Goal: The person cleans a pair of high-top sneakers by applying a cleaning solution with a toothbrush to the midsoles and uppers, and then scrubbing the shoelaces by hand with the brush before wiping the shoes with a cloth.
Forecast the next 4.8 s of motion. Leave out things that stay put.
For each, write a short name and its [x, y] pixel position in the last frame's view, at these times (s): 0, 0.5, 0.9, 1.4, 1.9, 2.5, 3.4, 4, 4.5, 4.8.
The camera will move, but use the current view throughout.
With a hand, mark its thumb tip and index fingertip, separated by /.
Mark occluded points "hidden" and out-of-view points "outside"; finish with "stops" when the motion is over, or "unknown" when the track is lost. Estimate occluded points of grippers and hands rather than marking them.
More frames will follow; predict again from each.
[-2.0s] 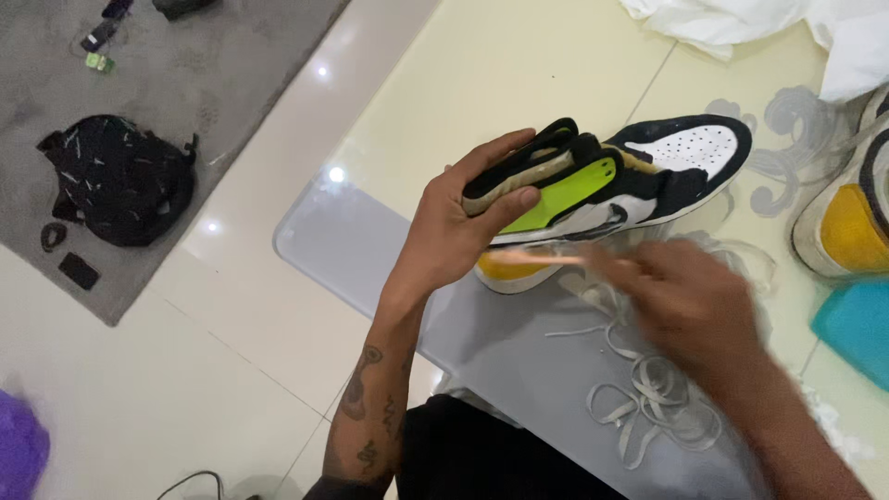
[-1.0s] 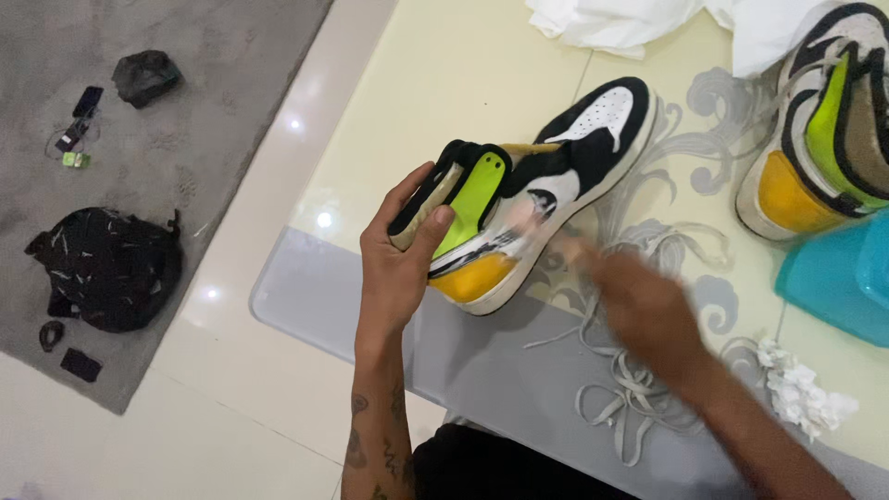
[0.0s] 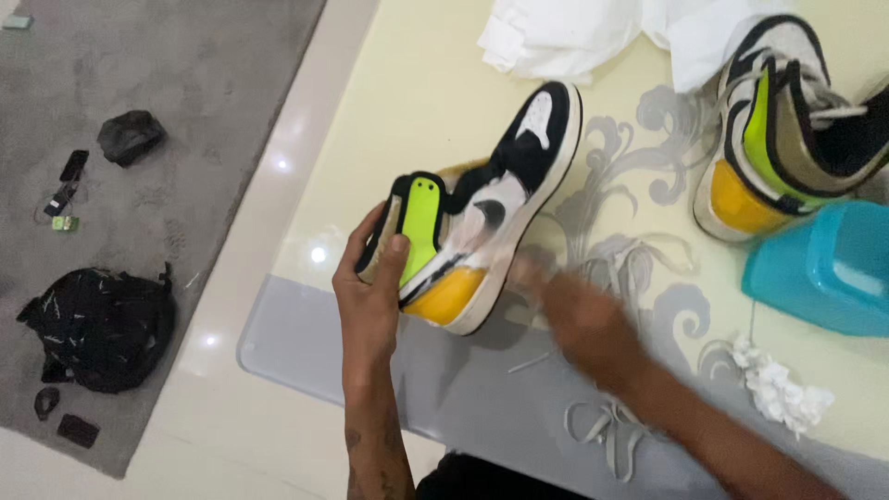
unlaced black, white and yellow high-top sneaker: [472, 215] [492, 219] [505, 241] [494, 239] [514, 244] [521, 243] [534, 232] [523, 228] [523, 226] [543, 231]
peach toothbrush: [511, 261] [540, 252] [540, 271] [513, 281] [523, 238] [543, 258] [536, 262] [526, 316] [521, 333] [686, 243]
left hand: [403, 235]/[382, 204] [426, 244]/[411, 210] [428, 255]/[415, 222] [402, 257]/[401, 227] [423, 265]/[420, 228] [434, 264]/[429, 228] [466, 270]/[451, 230] [442, 265]/[430, 229] [439, 274]/[428, 234] [494, 278]/[483, 242]
right hand: [545, 299]/[530, 286] [570, 290]/[551, 258] [586, 306]/[553, 281] [563, 314]/[525, 278] [577, 275]/[536, 241] [580, 300]/[554, 267] [575, 312]/[551, 271] [570, 347]/[542, 318] [567, 356]/[536, 329] [740, 304]/[721, 262]

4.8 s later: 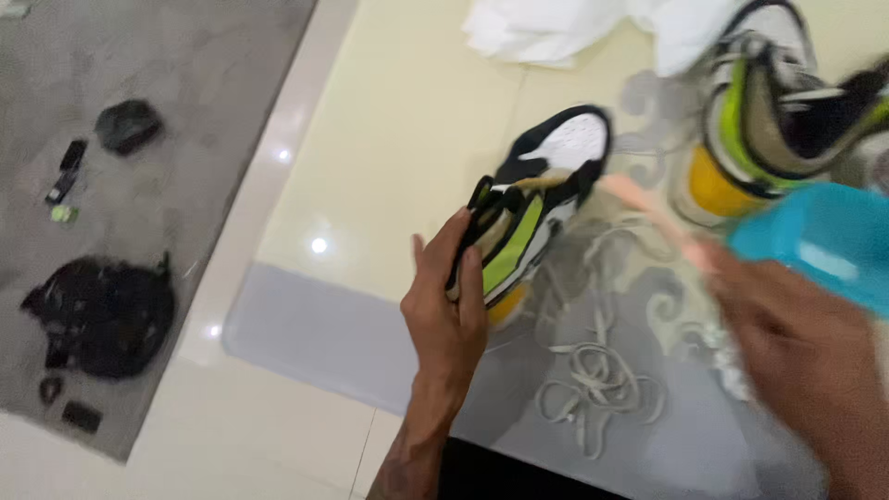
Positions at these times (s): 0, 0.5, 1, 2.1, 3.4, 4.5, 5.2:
unlaced black, white and yellow high-top sneaker: [528, 215] [538, 227] [538, 227] [538, 227] [517, 210] [503, 203] [513, 204]
peach toothbrush: [670, 231] [883, 288] [856, 274] outside [535, 257] [490, 274] [529, 235]
left hand: [473, 257]/[464, 221] [819, 308]/[844, 259] [810, 279]/[827, 261] [823, 278]/[827, 261] [456, 258]/[438, 218] [419, 250]/[421, 222] [445, 245]/[432, 211]
right hand: [719, 291]/[702, 249] outside outside outside [562, 292]/[548, 256] [534, 310]/[505, 278] [546, 272]/[543, 235]

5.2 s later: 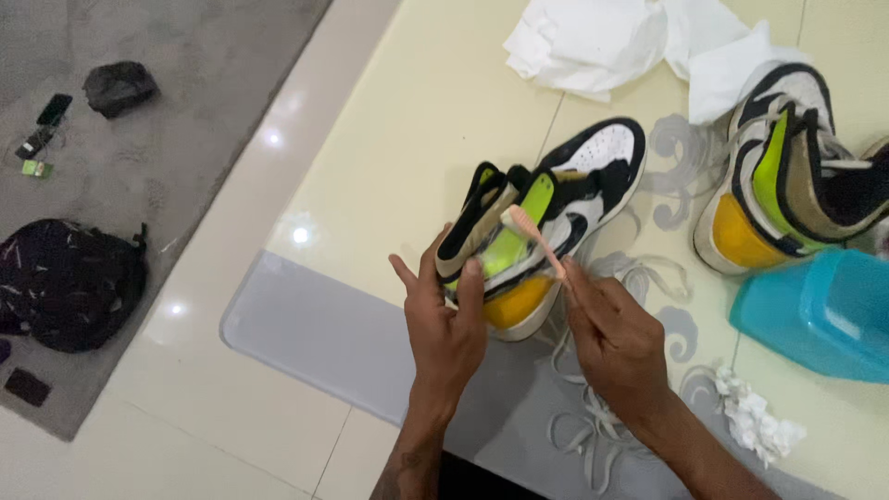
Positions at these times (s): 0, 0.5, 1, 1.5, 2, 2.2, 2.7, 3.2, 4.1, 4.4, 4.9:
peach toothbrush: [553, 260] [537, 291] [535, 294] [544, 261] [580, 251] [566, 284] [557, 288] [580, 271] [574, 286] [568, 289] [557, 296]
left hand: [476, 264]/[460, 226] [477, 269]/[464, 233] [479, 271]/[464, 233] [479, 275]/[466, 237] [491, 281]/[468, 236] [484, 280]/[465, 241] [484, 272]/[467, 234] [459, 270]/[460, 245] [471, 266]/[457, 234] [467, 264]/[455, 235] [454, 264]/[450, 235]
right hand: [567, 299]/[568, 261] [574, 332]/[550, 298] [570, 338]/[551, 302] [572, 312]/[563, 279] [600, 291]/[591, 257] [582, 323]/[578, 287] [576, 329]/[569, 296] [602, 314]/[598, 280] [598, 332]/[585, 303] [601, 327]/[589, 300] [576, 328]/[558, 300]

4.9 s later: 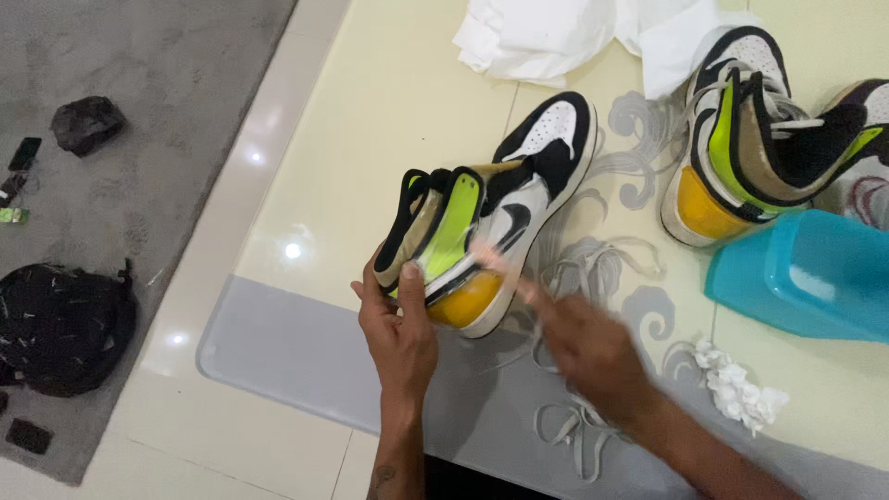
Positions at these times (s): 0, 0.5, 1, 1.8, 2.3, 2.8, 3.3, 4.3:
unlaced black, white and yellow high-top sneaker: [486, 218] [479, 214] [485, 219] [474, 212] [479, 214] [488, 214] [519, 216] [547, 216]
peach toothbrush: [522, 286] [562, 217] [531, 249] [522, 276] [552, 230] [504, 308] [620, 257] [816, 296]
left hand: [408, 267]/[404, 238] [398, 269]/[395, 242] [402, 276]/[401, 250] [386, 265]/[393, 237] [399, 262]/[399, 238] [414, 273]/[404, 244] [485, 290]/[448, 249] [772, 294]/[797, 282]
right hand: [545, 316]/[523, 290] [580, 255]/[572, 222] [567, 293]/[552, 258] [552, 307]/[533, 284] [575, 276]/[566, 236] [553, 355]/[525, 329] [641, 302]/[634, 263] [841, 304]/[839, 312]

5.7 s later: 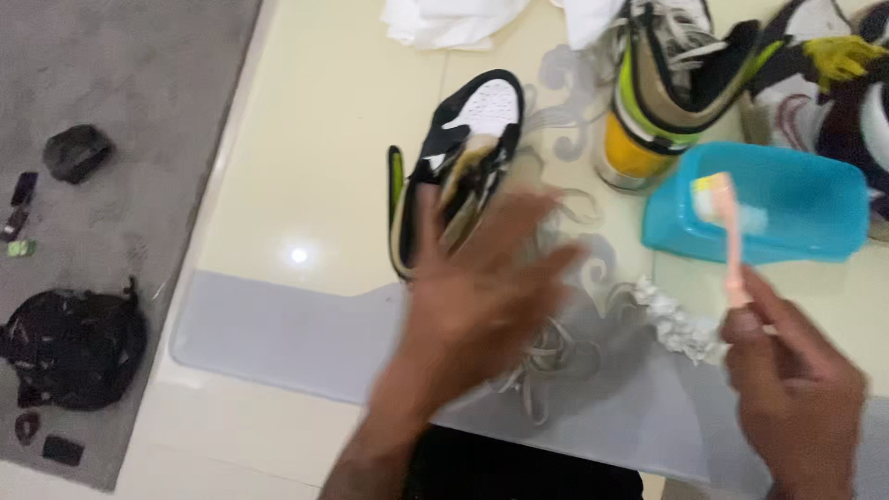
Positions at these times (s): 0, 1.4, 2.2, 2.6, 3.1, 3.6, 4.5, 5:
unlaced black, white and yellow high-top sneaker: [458, 174] [436, 172] [434, 176] [427, 176] [420, 183] [425, 181] [419, 182] [427, 178]
peach toothbrush: [733, 250] [583, 258] [551, 223] [547, 216] [532, 254] [546, 216] [576, 262] [760, 233]
loose grey-white shoelace: [535, 347] [535, 347] [535, 347] [535, 347] [535, 347] [535, 347] [535, 347] [566, 299]
left hand: [568, 287]/[583, 247] [532, 184]/[513, 170] [535, 178]/[516, 182] [533, 172]/[517, 183] [546, 182]/[519, 180] [538, 174]/[514, 187] [534, 190]/[518, 170] [577, 308]/[538, 291]
right hand: [746, 316]/[750, 270] [587, 314]/[588, 261] [537, 261]/[543, 216] [534, 256]/[543, 214] [518, 296]/[527, 253] [536, 244]/[552, 205] [568, 310]/[585, 267] [782, 242]/[808, 286]

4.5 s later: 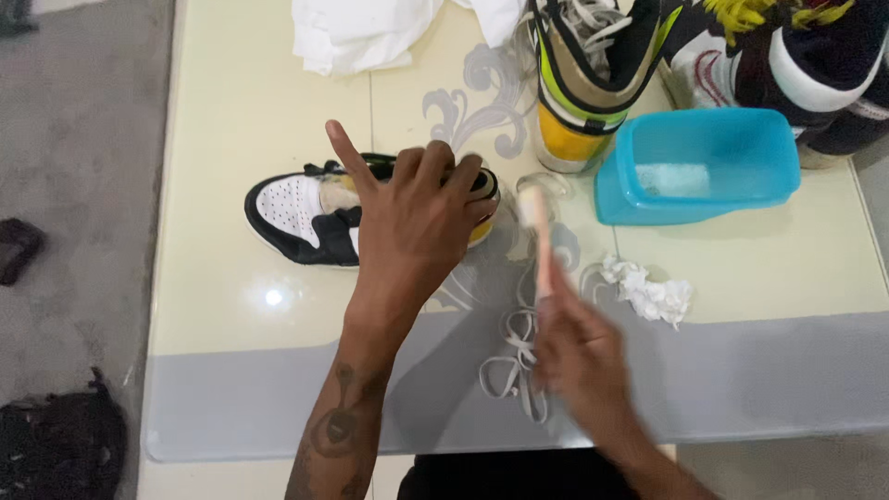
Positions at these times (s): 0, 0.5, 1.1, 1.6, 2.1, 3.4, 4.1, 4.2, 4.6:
peach toothbrush: [543, 256] [707, 188] [698, 166] [673, 172] [677, 173] [721, 175] [658, 236] [592, 308] [601, 269]
loose grey-white shoelace: [522, 340] [548, 295] [536, 319] [536, 323] [514, 333] [530, 349] [522, 355] [526, 354] [508, 352]
left hand: [484, 195]/[464, 180] [556, 297]/[513, 291] [485, 321]/[489, 309] [500, 273]/[495, 280] [404, 362]/[410, 335] [527, 325]/[509, 243] [524, 295]/[534, 243] [520, 296]/[534, 245] [522, 306]/[532, 255]
right hand: [546, 306]/[553, 257] [729, 192]/[762, 227] [723, 161]/[738, 173] [691, 165]/[685, 172] [689, 168]/[690, 165] [758, 196]/[747, 180] [694, 279]/[732, 322] [650, 350]/[606, 300] [649, 312]/[619, 270]

